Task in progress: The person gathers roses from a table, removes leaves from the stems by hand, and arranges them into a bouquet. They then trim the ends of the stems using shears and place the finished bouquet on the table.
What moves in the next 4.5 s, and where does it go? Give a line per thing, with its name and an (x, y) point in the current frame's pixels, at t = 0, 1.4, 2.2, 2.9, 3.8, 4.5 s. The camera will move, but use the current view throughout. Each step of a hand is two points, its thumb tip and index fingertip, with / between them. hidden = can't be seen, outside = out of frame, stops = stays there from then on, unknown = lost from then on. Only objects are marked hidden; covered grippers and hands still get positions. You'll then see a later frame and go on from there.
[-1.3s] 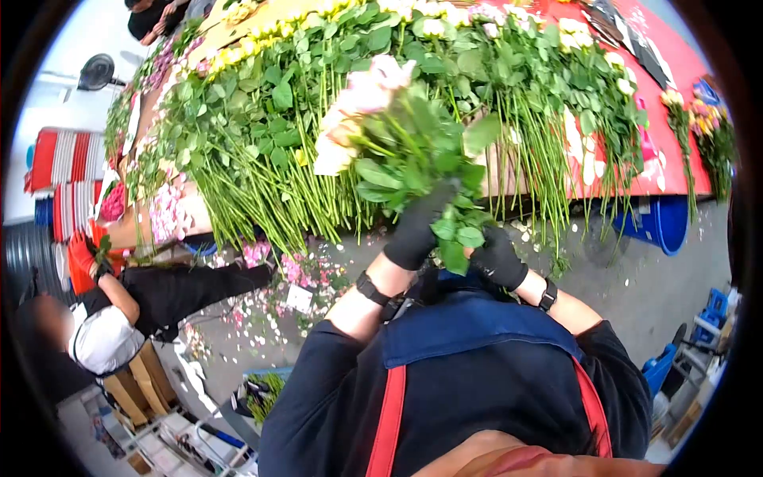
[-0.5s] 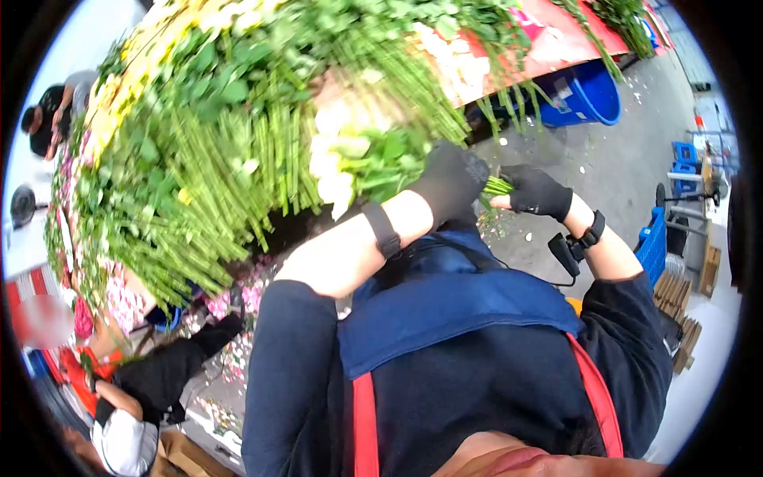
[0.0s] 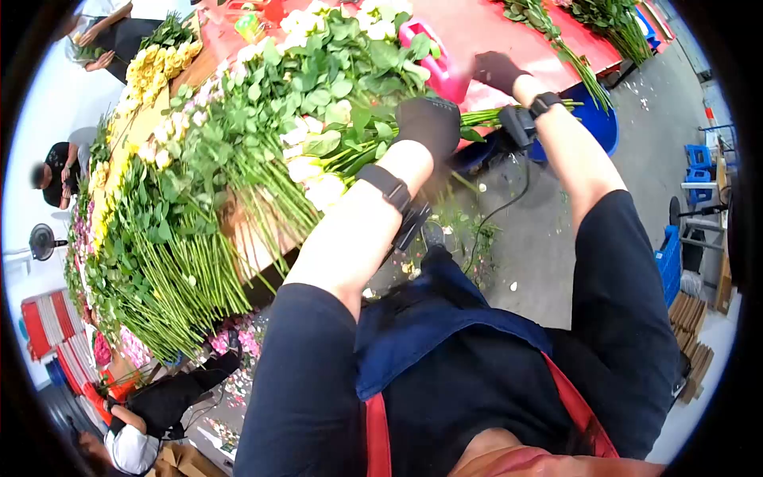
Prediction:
mixed-color rose bouquet: (381, 141) (362, 144) (425, 185) (381, 200) (540, 148) (538, 139)
left hand: (444, 125)/(441, 124) (475, 103)/(461, 90) (499, 185)/(462, 174) (478, 329)/(481, 312) (564, 154)/(571, 148) (540, 155)/(546, 153)
right hand: (478, 76)/(468, 69) (501, 89)/(492, 102) (509, 175)/(504, 182) (509, 244)/(510, 233) (555, 201)/(555, 195) (543, 183)/(542, 179)

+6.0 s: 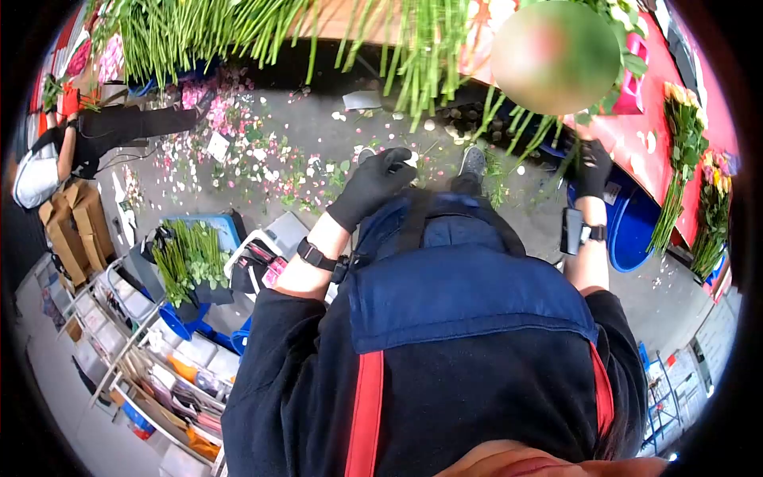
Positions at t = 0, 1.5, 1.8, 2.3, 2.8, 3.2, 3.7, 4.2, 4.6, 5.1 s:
white, pink and yellow rose bouquet: hidden outside outside outside (228, 3) (184, 23) (188, 33) (222, 2) outside (203, 20)
left hand: (410, 173)/(408, 157) outside outside outside outside (184, 21)/(219, 7) (191, 32)/(215, 22) (225, 1)/outside outside (186, 19)/(206, 6)
right hand: (578, 136)/(579, 137) (518, 20)/(528, 30) (532, 29)/(533, 40) (427, 75)/(418, 73) (277, 80)/(287, 88) outside outside outside (298, 35)/(307, 31) (266, 36)/(280, 39)

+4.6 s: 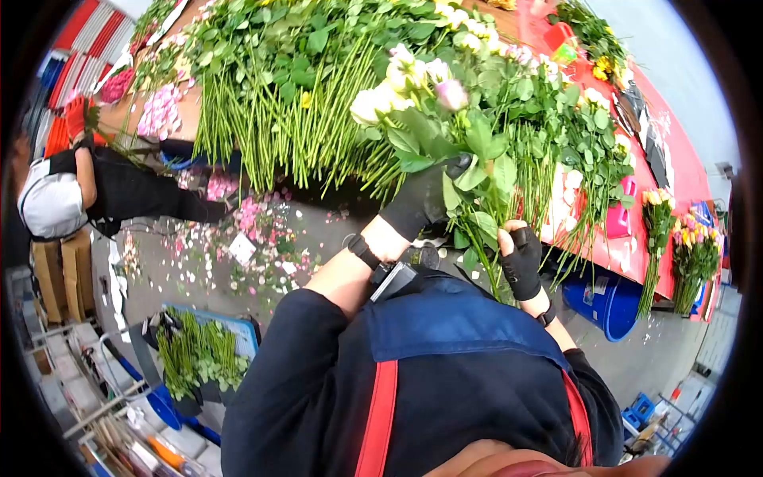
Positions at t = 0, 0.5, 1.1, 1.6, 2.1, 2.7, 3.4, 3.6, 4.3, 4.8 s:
white, pink and yellow rose bouquet: (441, 155) (415, 175) (378, 179) (361, 192) (363, 181) (313, 188) (276, 177) (268, 170) (258, 182) (340, 170)
left hand: (456, 156)/(472, 155) (416, 172)/(435, 169) (388, 186)/(402, 177) (368, 179)/(399, 172) (395, 217)/(394, 188) (322, 180)/(339, 175) (277, 171)/(290, 166) (270, 167)/(290, 162) (257, 164)/(275, 153) (352, 195)/(365, 181)
right hand: (502, 231)/(505, 228) (484, 226)/(487, 228) (459, 253)/(462, 245) (456, 228)/(459, 224) (426, 210)/(424, 205) (367, 208)/(376, 203) (452, 129)/(454, 129) (438, 123)/(443, 134) (443, 129)/(443, 133) (396, 218)/(394, 213)

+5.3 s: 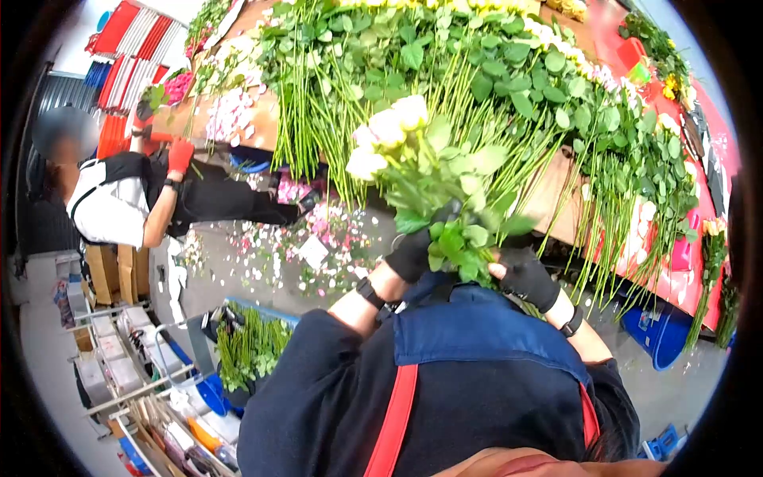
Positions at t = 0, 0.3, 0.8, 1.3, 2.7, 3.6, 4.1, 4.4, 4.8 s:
white, pink and yellow rose bouquet: (444, 191) (345, 176) (288, 164) (292, 146) (267, 165) (234, 177) (236, 170) (251, 163) (327, 187)
left hand: (448, 206)/(472, 211) (352, 178)/(373, 182) (288, 171)/(301, 160) (302, 147)/(305, 149) (254, 170)/(276, 162) (233, 181)/(249, 166) (235, 172)/(255, 163) (253, 167)/(271, 158) (328, 198)/(356, 206)
right hand: (491, 270)/(494, 260) (437, 151)/(449, 163) (435, 77)/(460, 80) (456, 82)/(468, 83) (307, 195)/(311, 192) (279, 80)/(301, 77) (290, 68)/(295, 71) (301, 177)/(306, 176) (363, 261)/(367, 246)

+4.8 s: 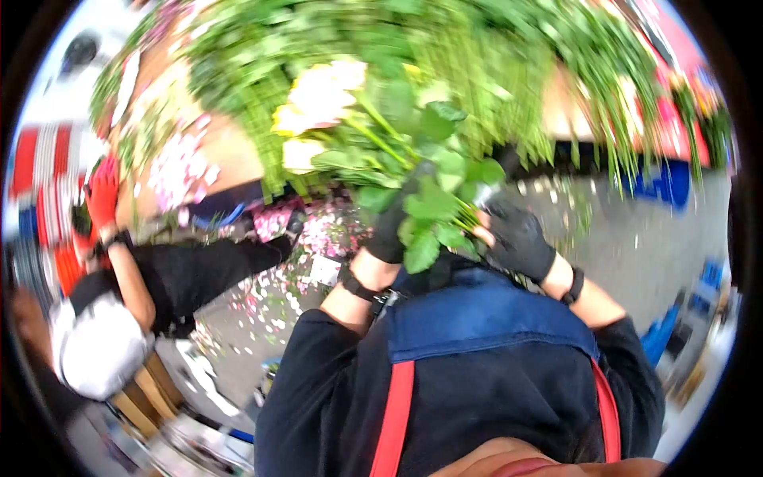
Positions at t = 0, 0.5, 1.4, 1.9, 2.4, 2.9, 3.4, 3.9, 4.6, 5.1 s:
white, pink and yellow rose bouquet: (399, 167) (473, 233) (555, 134) (650, 108) (642, 121) (662, 137) (657, 133) (658, 136) (671, 150) (674, 140)
left hand: (425, 174)/(461, 171) (470, 225)/(462, 225) (563, 171)/(552, 169) (693, 194)/(702, 184) (678, 129)/(673, 127) (693, 145)/(685, 137) (692, 147)/(682, 135) (696, 148)/(690, 139) (706, 159)/(694, 158) (698, 157)/(697, 145)
right hand: (479, 233)/(476, 214) (552, 289)/(560, 257) (631, 222)/(638, 202) (688, 179)/(685, 169) (671, 117)/(670, 113) (695, 148)/(691, 145) (691, 158)/(691, 162) (681, 140)/(680, 135) (700, 160)/(698, 153) (707, 164)/(704, 160)

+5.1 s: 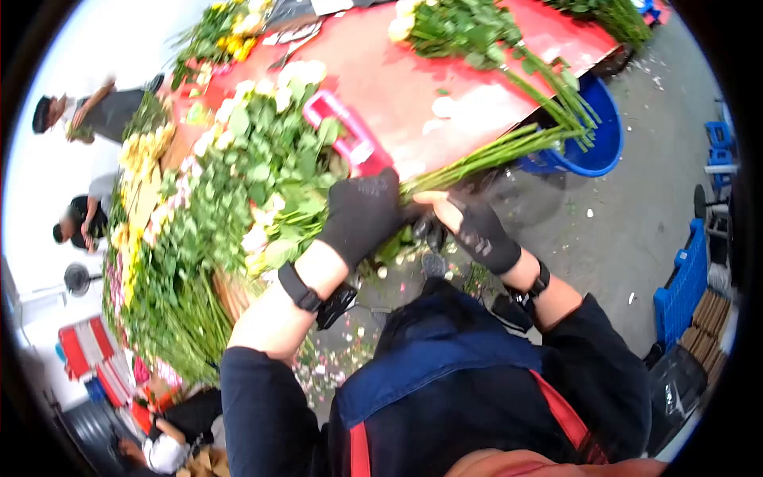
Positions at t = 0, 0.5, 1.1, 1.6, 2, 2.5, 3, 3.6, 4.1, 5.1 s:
white, pink and yellow rose bouquet: (370, 209) (445, 44) (468, 43) stops
bunch of pale roses: hidden hidden (286, 155) (276, 167) (187, 204) (219, 311) (219, 375) (217, 380) (191, 368) (201, 325)
left hand: (416, 207)/(387, 191) (470, 166)/(477, 118) (327, 276)/(311, 258) (298, 329)/(286, 316) (256, 312)/(252, 293) (242, 328)/(245, 323) (218, 381)/(216, 368) (226, 372)/(227, 366) (202, 359)/(204, 350) (215, 321)/(217, 314)
right hand: (432, 213)/(426, 204) (517, 113)/(523, 104) (329, 198)/(327, 188) (288, 165)/(296, 170) (288, 287)/(313, 289) (322, 356)/(326, 348) (295, 387)/(300, 377) (240, 245)/(246, 235) (234, 256)/(236, 249) (254, 346)/(249, 343)

